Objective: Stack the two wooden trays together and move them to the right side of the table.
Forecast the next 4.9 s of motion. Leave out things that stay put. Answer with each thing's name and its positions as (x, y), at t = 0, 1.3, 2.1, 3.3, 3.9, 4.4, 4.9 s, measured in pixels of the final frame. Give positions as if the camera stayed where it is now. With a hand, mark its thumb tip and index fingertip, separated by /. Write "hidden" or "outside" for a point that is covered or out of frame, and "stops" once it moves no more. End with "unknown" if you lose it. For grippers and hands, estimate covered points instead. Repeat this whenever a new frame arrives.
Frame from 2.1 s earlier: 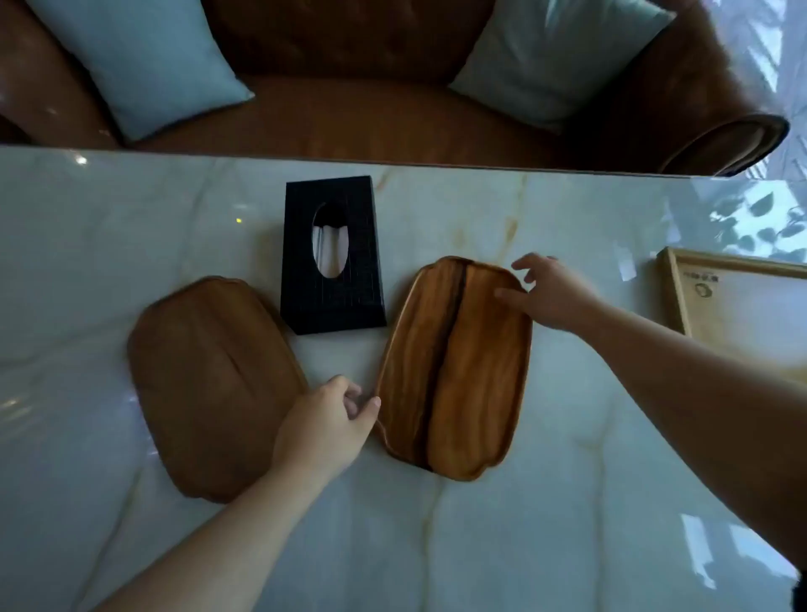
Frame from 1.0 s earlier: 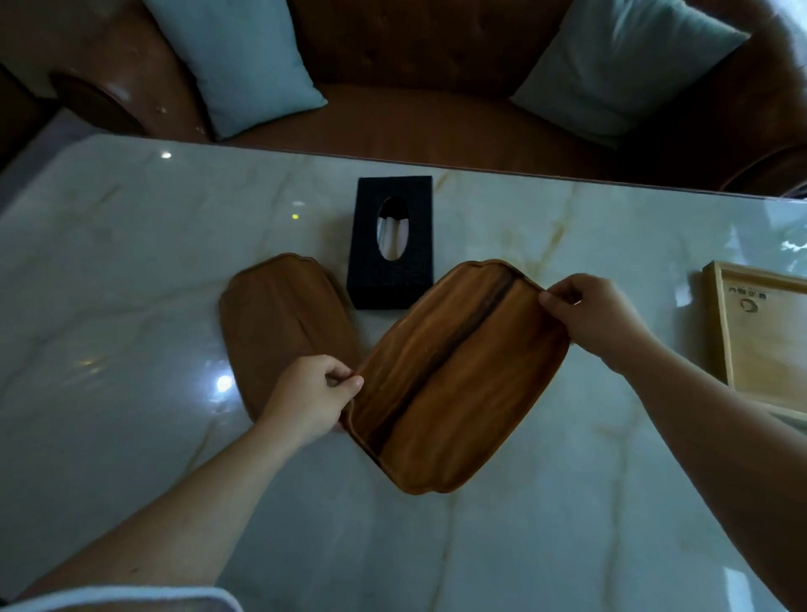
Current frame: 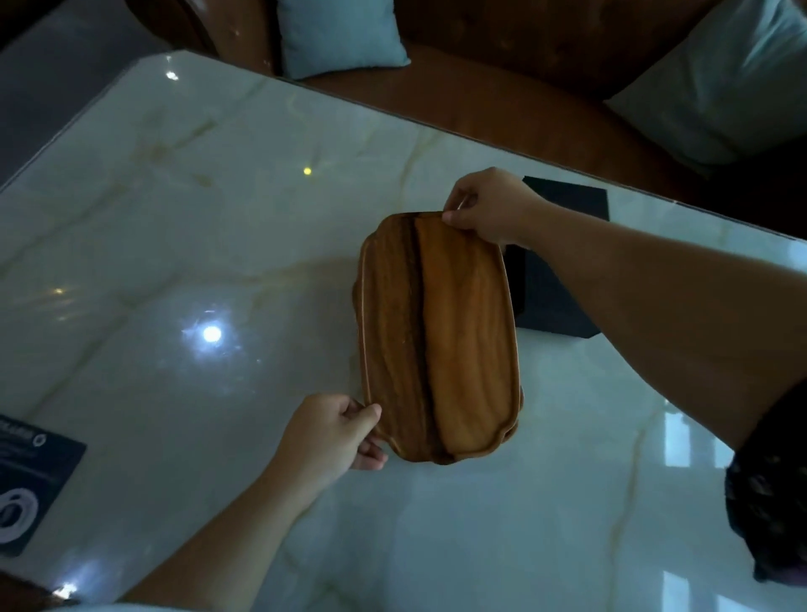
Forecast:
wooden tray with dark stripe: (439, 336) (440, 346) (441, 340) (428, 374) (682, 503) outside outside
left hand: (376, 407)/(370, 432) (397, 415)/(394, 444) (368, 263)/(356, 264) (364, 295)/(354, 296) (499, 395)/(496, 399) (711, 487)/(728, 501) outside
right hand: (441, 215)/(446, 216) (416, 239)/(416, 243) (490, 287)/(494, 271) (531, 442)/(528, 440) (750, 516)/(729, 506) outside outside

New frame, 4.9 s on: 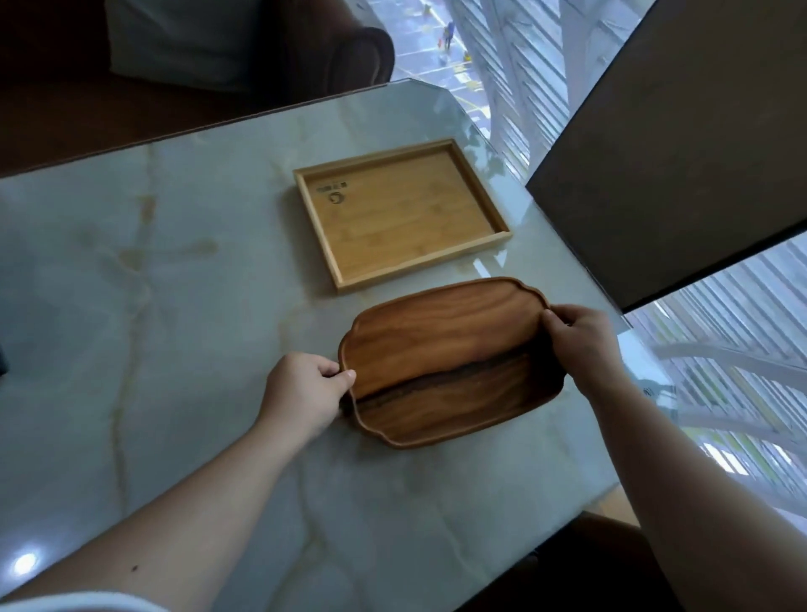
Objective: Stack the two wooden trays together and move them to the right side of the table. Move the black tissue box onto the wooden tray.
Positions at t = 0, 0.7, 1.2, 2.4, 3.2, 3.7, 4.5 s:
wooden tray with dark stripe: (451, 361) (470, 355) (473, 347) stops
left hand: (351, 373)/(346, 386) (385, 369)/(370, 382) (81, 404)/(55, 327) outside outside outside outside
right hand: (545, 312)/(536, 311) (534, 305)/(549, 298) (173, 370)/(171, 283) outside outside outside outside

